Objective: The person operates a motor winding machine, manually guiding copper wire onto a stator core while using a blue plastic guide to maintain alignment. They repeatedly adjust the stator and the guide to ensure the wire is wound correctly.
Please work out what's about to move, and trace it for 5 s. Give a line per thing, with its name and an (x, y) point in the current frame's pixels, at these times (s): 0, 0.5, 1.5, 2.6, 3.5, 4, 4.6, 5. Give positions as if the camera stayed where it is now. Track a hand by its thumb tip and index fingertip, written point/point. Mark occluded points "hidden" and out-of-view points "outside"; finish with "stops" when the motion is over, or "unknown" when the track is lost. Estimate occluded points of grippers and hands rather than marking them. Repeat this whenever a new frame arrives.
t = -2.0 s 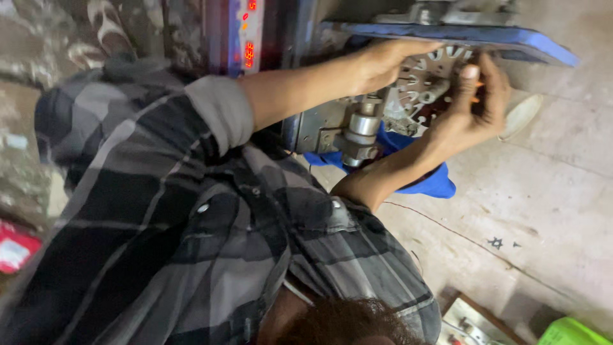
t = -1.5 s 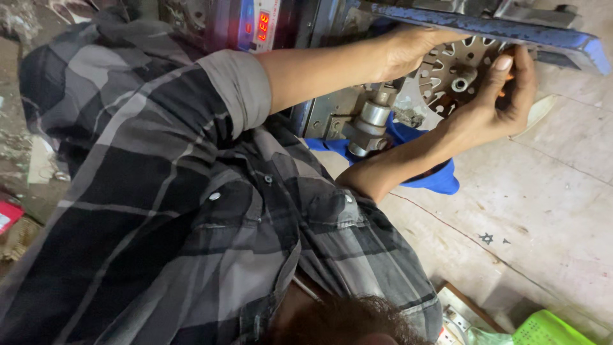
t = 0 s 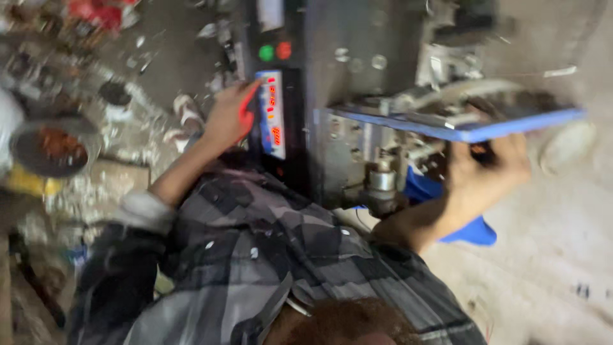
slotted metal stator core with copper windings: (443, 153) (471, 148) (457, 145) (464, 146) (463, 148) stops
left hand: (247, 110)/(258, 79) (370, 146)/(386, 135) (428, 109)/(444, 104) (426, 113)/(444, 101) (424, 121)/(445, 106) (423, 128)/(440, 106) (424, 121)/(439, 107) (415, 125)/(442, 106)
right hand: (460, 121)/(476, 111) (477, 124)/(499, 110) (480, 132)/(505, 111) (488, 132)/(512, 111) (480, 135)/(504, 114) stops

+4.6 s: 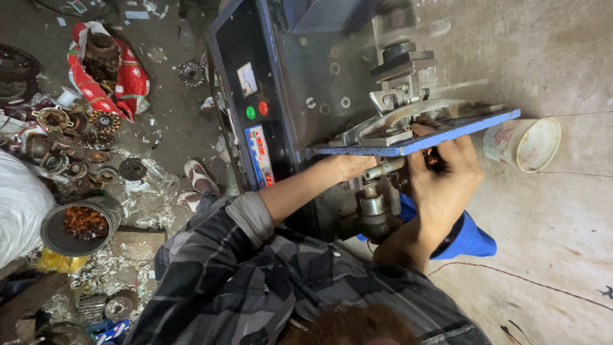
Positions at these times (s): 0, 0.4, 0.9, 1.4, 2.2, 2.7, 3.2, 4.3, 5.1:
left hand: (382, 142)/(396, 127) (372, 146)/(395, 126) (377, 145)/(394, 126) (384, 136)/(400, 128) (384, 139)/(401, 126) (385, 135)/(401, 128) (368, 148)/(391, 122) (391, 134)/(400, 125) (386, 138)/(403, 130)

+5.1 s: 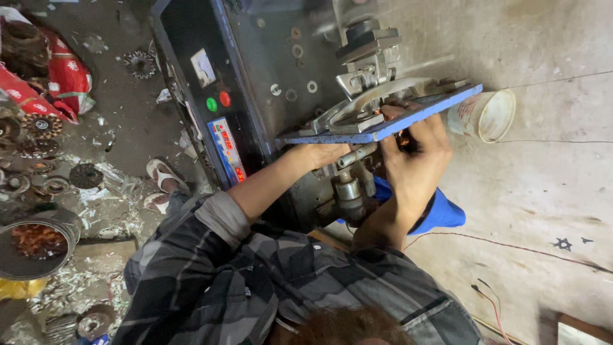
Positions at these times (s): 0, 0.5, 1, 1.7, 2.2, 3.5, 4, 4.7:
left hand: (355, 120)/(371, 110) (355, 110)/(370, 107) (358, 119)/(373, 112) (358, 115)/(378, 113) (345, 126)/(366, 111) (298, 169)/(314, 158) (262, 54)/(265, 46) (337, 30)/(346, 19)

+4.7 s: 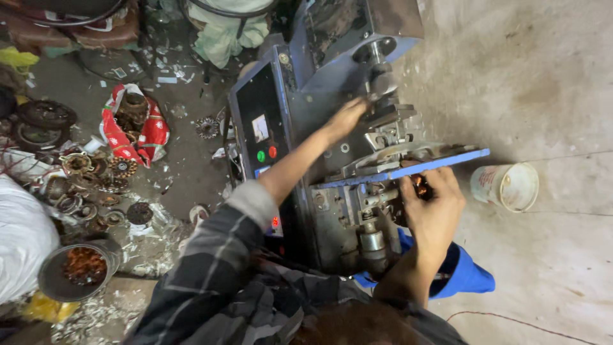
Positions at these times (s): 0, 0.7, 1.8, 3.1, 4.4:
slotted metal stator core with copper windings: (406, 194) (406, 189) (401, 202) (397, 208) (402, 202)
left hand: (368, 107)/(376, 101) (325, 161)/(323, 146) (393, 215)/(389, 181) (372, 186)/(388, 181) (390, 181)/(401, 176)
right hand: (404, 181)/(415, 165) (406, 178)/(411, 163) (406, 193)/(420, 181) (402, 198)/(411, 190) (401, 189)/(409, 180)

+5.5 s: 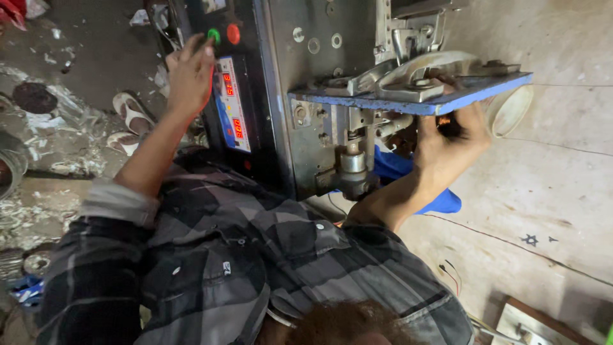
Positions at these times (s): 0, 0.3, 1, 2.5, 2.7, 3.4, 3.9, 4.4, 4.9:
slotted metal stator core with copper windings: (423, 120) (419, 118) (418, 120) (410, 120) stops
left hand: (209, 59)/(213, 48) (207, 43)/(207, 33) (363, 115)/(376, 114) (383, 79)/(395, 76) (386, 86)/(400, 76) (386, 89)/(400, 78) (387, 95)/(401, 80) (384, 94)/(397, 85) (375, 109)/(386, 101)

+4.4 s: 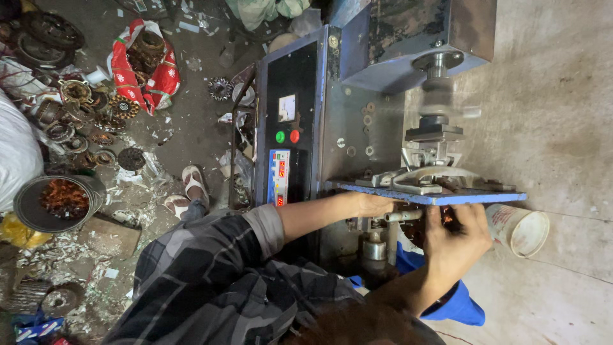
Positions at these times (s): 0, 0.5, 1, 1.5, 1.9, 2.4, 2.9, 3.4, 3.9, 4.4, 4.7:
slotted metal stator core with copper windings: (431, 217) (430, 219) (427, 223) (429, 217) (436, 227) (435, 221) (426, 225) (426, 228) (424, 229) (426, 231) (421, 227)
left hand: (411, 194)/(422, 188) (403, 205)/(414, 200) (403, 210)/(411, 203) (403, 192)/(412, 192) (408, 198)/(416, 198) (410, 202)/(416, 202) (405, 205)/(412, 201) (412, 205)/(419, 197) (407, 207)/(415, 200) stops
right hand: (434, 204)/(448, 190) (437, 199)/(451, 187) (441, 205)/(454, 190) (443, 200)/(457, 189) (450, 207)/(464, 197) (449, 207)/(462, 193) (446, 217)/(459, 209) (440, 225)/(453, 221) (433, 223)/(447, 219) (432, 220)/(444, 215) (425, 218)/(438, 212)

